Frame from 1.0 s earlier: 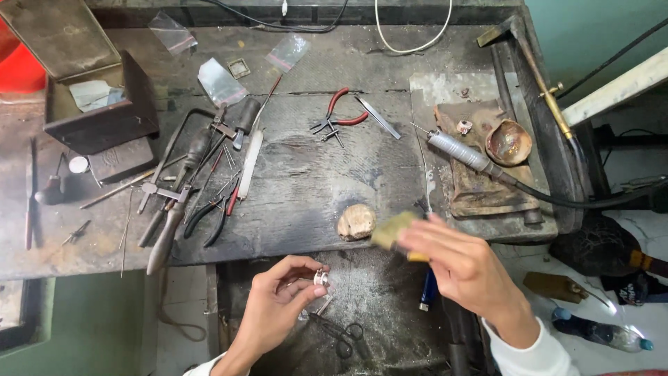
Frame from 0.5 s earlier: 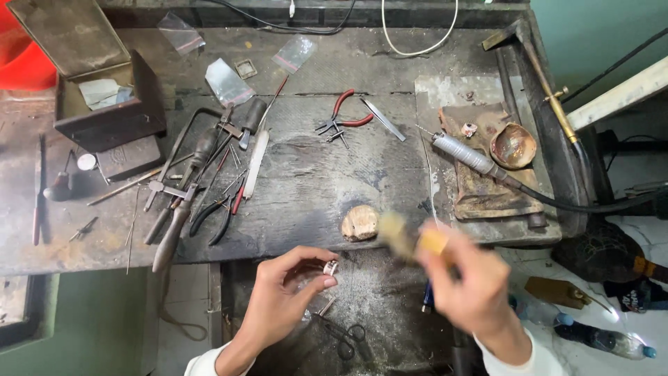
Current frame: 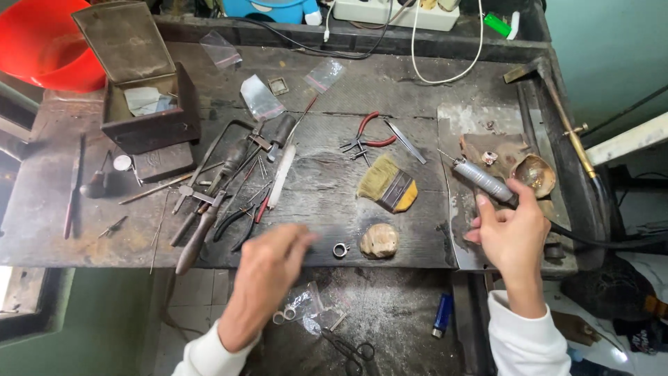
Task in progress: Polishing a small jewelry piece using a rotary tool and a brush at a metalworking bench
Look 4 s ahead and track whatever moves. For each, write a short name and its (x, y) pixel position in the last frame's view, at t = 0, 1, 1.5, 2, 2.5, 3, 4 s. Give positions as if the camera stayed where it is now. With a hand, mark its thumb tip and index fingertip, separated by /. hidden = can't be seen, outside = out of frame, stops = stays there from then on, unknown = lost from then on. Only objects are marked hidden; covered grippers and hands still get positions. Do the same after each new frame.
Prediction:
small silver ring: (340, 250) (340, 250) (340, 250) (381, 217) stops
silver rotary tool handpiece: (483, 181) (423, 228) (464, 274) (496, 272) (457, 203) (465, 209) (468, 222)
white wax stick: (282, 175) (356, 210) (293, 184) stops
left hand: (315, 241)/(314, 236) (349, 228)/(350, 221) (330, 241)/(328, 217) (378, 220)/(387, 208) (385, 220)/(385, 206) (381, 217)/(387, 203) (383, 217)/(391, 203)
right hand: (478, 197)/(502, 179) (434, 246)/(440, 228) (473, 275)/(497, 262) (521, 272)/(506, 252) (466, 195)/(471, 201) (475, 205)/(485, 201) (463, 224)/(493, 216)

